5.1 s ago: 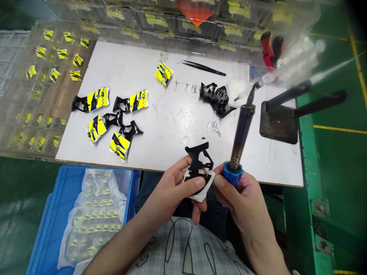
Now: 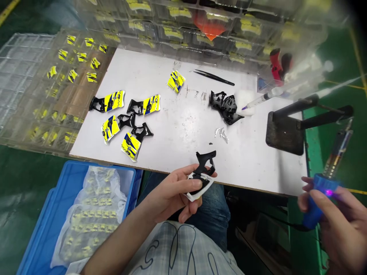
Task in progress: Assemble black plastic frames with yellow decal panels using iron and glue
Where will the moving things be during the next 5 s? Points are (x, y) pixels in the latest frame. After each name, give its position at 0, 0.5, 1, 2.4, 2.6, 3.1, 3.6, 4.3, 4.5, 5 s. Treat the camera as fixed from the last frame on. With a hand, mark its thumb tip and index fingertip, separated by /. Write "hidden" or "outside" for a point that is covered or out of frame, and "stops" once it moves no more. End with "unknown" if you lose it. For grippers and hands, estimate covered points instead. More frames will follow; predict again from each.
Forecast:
black frame with yellow decal panel: (201, 176) (202, 178) (208, 184) (218, 191) (217, 188) (218, 183) (219, 187) (220, 191) (218, 186) (215, 183)
blue-handled soldering iron: (326, 180) (301, 171) (255, 171) (261, 170) (264, 171) (256, 167) (253, 168) (268, 178) (260, 179) (247, 177)
left hand: (204, 181)/(215, 178) (205, 183)/(215, 182) (211, 187)/(222, 191) (224, 184)/(212, 185) (218, 190)/(214, 187) (207, 190)/(217, 198) (214, 192)/(221, 197) (213, 193)/(220, 201) (215, 193)/(221, 200) (216, 195)/(220, 199)
right hand: (305, 190)/(308, 187) (290, 182)/(297, 196) (238, 180)/(232, 173) (231, 178)/(234, 182) (233, 177)/(236, 177) (247, 172)/(234, 168) (239, 178)/(231, 171) (242, 182)/(242, 170) (233, 183)/(236, 170) (223, 186)/(228, 173)

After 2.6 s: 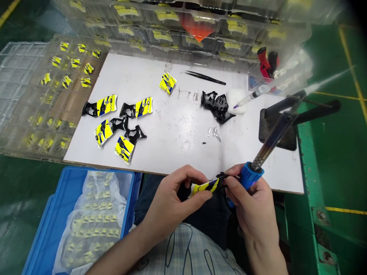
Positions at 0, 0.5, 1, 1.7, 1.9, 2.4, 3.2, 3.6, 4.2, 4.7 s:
black frame with yellow decal panel: (209, 187) (209, 182) (209, 186) (210, 189) (208, 185) (207, 183) (204, 178) (200, 174) (188, 165) (190, 168)
blue-handled soldering iron: (254, 168) (245, 164) (242, 165) (255, 175) (248, 176) (237, 175) (244, 172) (235, 171) (258, 200) (247, 195)
left hand: (209, 189)/(206, 186) (198, 190)/(207, 197) (204, 191)/(209, 196) (204, 192)/(209, 199) (206, 192)/(211, 199) (206, 194)/(210, 198) (217, 194)/(211, 169) (210, 186)/(205, 163) (187, 174)/(192, 157) (188, 176)/(194, 159)
right hand: (224, 175)/(228, 175) (236, 170)/(226, 166) (229, 176)/(222, 170) (231, 180)/(232, 168) (222, 181)/(226, 168) (215, 185)/(219, 172) (213, 182)/(222, 175) (208, 180)/(221, 173) (258, 210)/(256, 200) (251, 204)/(245, 189)

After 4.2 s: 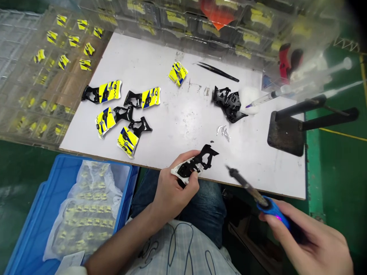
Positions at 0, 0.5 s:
blue-handled soldering iron: (265, 204) (255, 198)
right hand: (265, 214)/(262, 204) (258, 207)/(254, 192)

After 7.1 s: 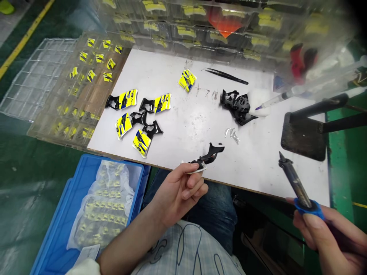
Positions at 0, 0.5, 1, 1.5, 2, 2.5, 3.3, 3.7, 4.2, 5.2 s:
black frame with yellow decal panel: (203, 160) (203, 164) (205, 169) (220, 190) (225, 201) (225, 201) (223, 200) (224, 184) (219, 169) (217, 171)
blue-handled soldering iron: hidden hidden hidden (311, 160) (319, 161) stops
left hand: (198, 166)/(187, 181) (205, 171)/(209, 162) (212, 178)/(209, 162) (210, 189)/(216, 187) (220, 202)/(231, 192) (224, 188)/(224, 194) (224, 183)/(217, 192) (212, 173)/(212, 175) (207, 166)/(205, 184) (212, 177)/(204, 189)

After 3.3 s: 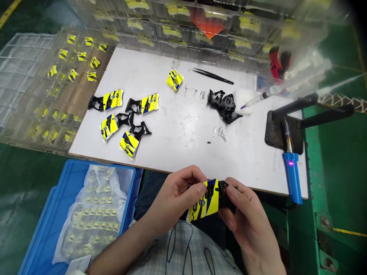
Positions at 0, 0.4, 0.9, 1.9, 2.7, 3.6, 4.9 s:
black frame with yellow decal panel: (210, 199) (211, 182) (206, 168) (205, 170) (209, 172) (211, 174) (191, 154)
left hand: (210, 181)/(205, 191) (200, 173)/(200, 175) (194, 166)/(194, 184) (200, 177)/(192, 189) (200, 173)/(194, 185) (204, 174)/(195, 188) (189, 138)/(185, 132)
right hand: (224, 185)/(223, 199) (223, 186)/(217, 188) (218, 184)/(212, 177) (217, 190)/(212, 185) (221, 191)/(209, 190) (220, 193)/(212, 194) (253, 139)/(262, 126)

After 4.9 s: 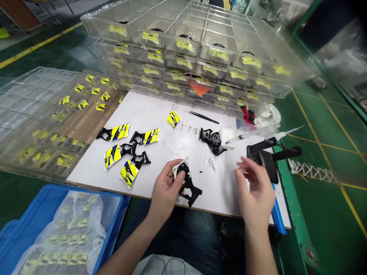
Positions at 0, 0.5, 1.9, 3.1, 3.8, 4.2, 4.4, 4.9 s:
black frame with yellow decal panel: (187, 184) (193, 192) (187, 196) stops
glue syringe with purple tip: (255, 133) (254, 128) (247, 181) (238, 179) (237, 181) stops
left hand: (186, 170)/(182, 163) (189, 183)/(189, 175) (185, 180)/(195, 171) stops
right hand: (237, 172)/(242, 162) (236, 134)/(241, 137) (300, 194)/(255, 199) (270, 184)/(251, 195) (260, 184)/(250, 200) (260, 187)/(248, 199) (257, 188)/(248, 199) (253, 169)/(250, 202)

